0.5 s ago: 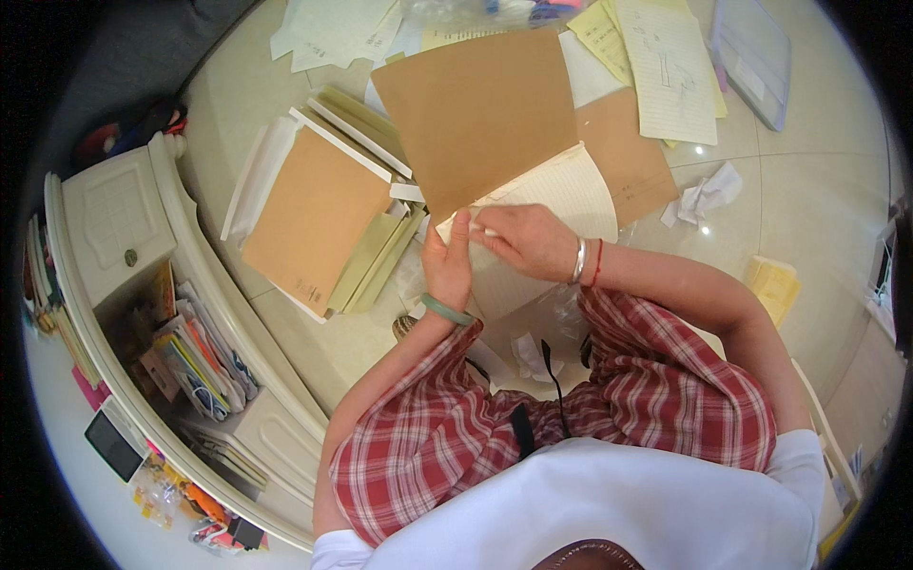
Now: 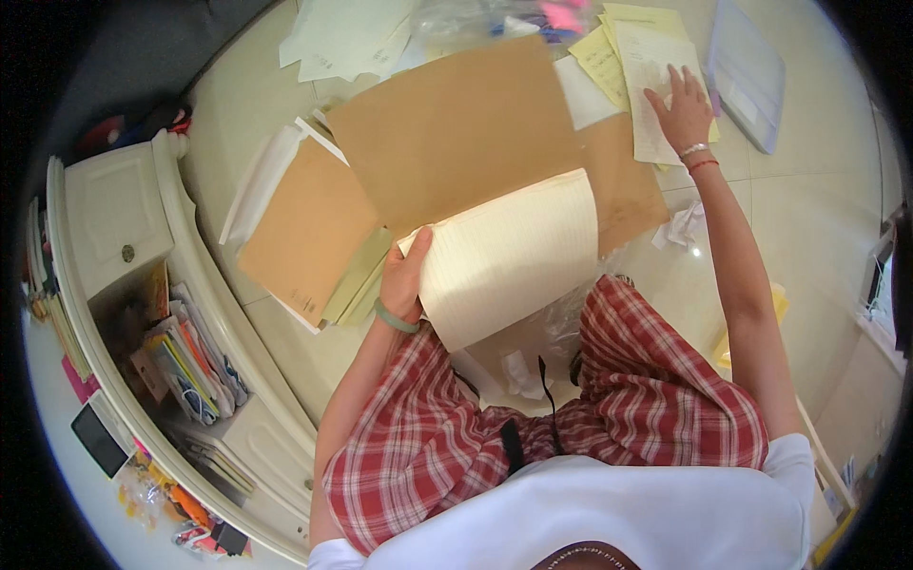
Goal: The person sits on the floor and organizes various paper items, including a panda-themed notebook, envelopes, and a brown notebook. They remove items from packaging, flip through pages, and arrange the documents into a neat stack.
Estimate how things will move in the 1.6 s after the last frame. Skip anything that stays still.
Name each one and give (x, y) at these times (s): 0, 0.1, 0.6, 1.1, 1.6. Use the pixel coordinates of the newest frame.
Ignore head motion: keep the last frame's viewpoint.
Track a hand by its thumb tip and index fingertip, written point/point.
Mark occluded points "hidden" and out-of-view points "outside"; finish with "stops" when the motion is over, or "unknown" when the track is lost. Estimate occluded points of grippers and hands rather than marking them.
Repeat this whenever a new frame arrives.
brown kraft-cover notebook: (485, 199) (478, 200) (513, 180) (479, 160) (418, 177)
left hand: (423, 233)/(430, 228) (419, 231)/(426, 226) (402, 216)/(434, 209) (410, 215)/(430, 190) (451, 219)/(433, 181)
right hand: (654, 83)/(665, 62) (641, 93)/(653, 68) (581, 162)/(572, 144) (609, 180)/(582, 168) (506, 305)/(486, 173)

